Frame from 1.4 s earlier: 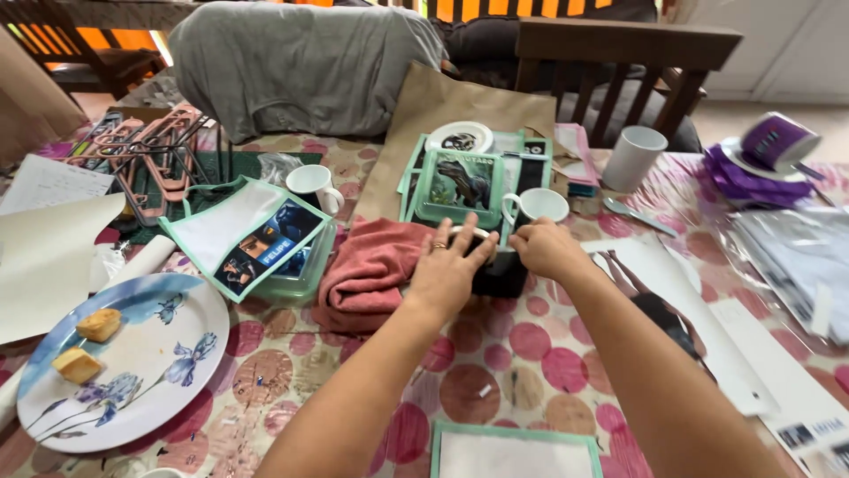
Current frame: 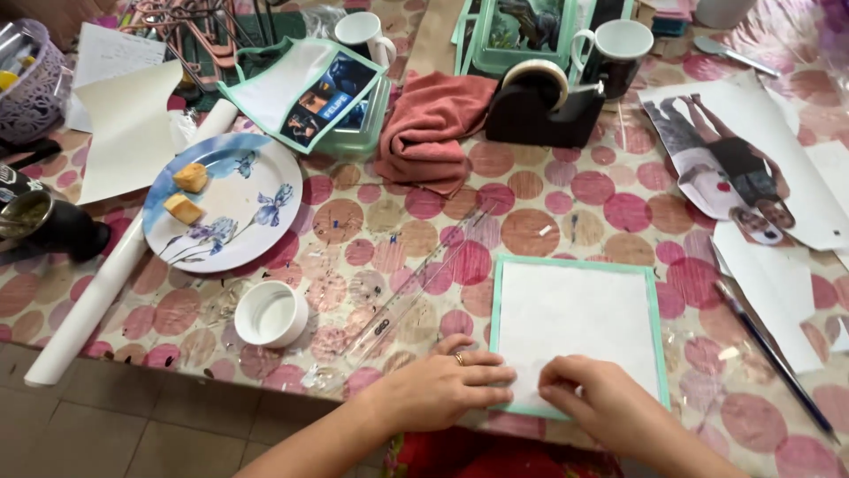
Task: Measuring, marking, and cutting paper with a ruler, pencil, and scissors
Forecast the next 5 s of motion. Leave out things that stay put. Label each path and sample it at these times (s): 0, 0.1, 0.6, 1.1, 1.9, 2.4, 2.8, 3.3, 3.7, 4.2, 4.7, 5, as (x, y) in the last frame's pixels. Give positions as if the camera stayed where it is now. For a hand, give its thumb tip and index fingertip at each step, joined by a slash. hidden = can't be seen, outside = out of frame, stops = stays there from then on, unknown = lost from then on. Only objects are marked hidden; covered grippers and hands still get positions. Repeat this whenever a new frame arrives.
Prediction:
piece of clear tape: (537, 393) (523, 398) (514, 402) hidden hidden hidden hidden hidden hidden hidden hidden hidden
piece of clear tape: hidden hidden hidden hidden (602, 94) (632, 108) (524, 287) (491, 320) hidden hidden hidden hidden
piece of clear tape: hidden hidden hidden hidden hidden hidden hidden hidden hidden (573, 99) (608, 107) (658, 114)
left hand: (481, 400)/(507, 398) (479, 407)/(509, 400) (479, 414)/(509, 406) (513, 336)/(547, 314) (546, 116)/(570, 90) (542, 125)/(582, 90) (506, 348)/(506, 326) (506, 382)/(504, 345) (508, 356)/(508, 348) (540, 112)/(562, 58) (550, 119)/(574, 92) (598, 206)/(620, 172)
right hand: (545, 393)/(544, 397) (528, 398)/(528, 400) (517, 404)/(530, 408) (569, 249)/(573, 241) (611, 91)/(612, 100) (641, 111)/(632, 117) (528, 293)/(534, 294) (499, 324)/(505, 318) (503, 313)/(489, 283) (573, 87)/(576, 89) (613, 116)/(611, 111) (680, 143)/(665, 129)

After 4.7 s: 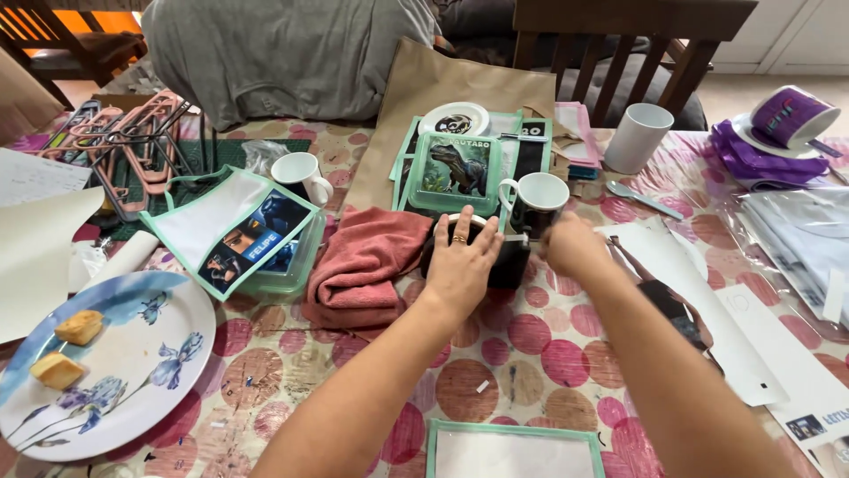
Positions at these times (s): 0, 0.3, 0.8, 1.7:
piece of clear tape: (537, 243) (578, 272) outside outside
left hand: (480, 264)/(501, 237) (532, 367)/(549, 332) outside outside
right hand: (542, 253)/(540, 246) (602, 304)/(586, 286) outside outside

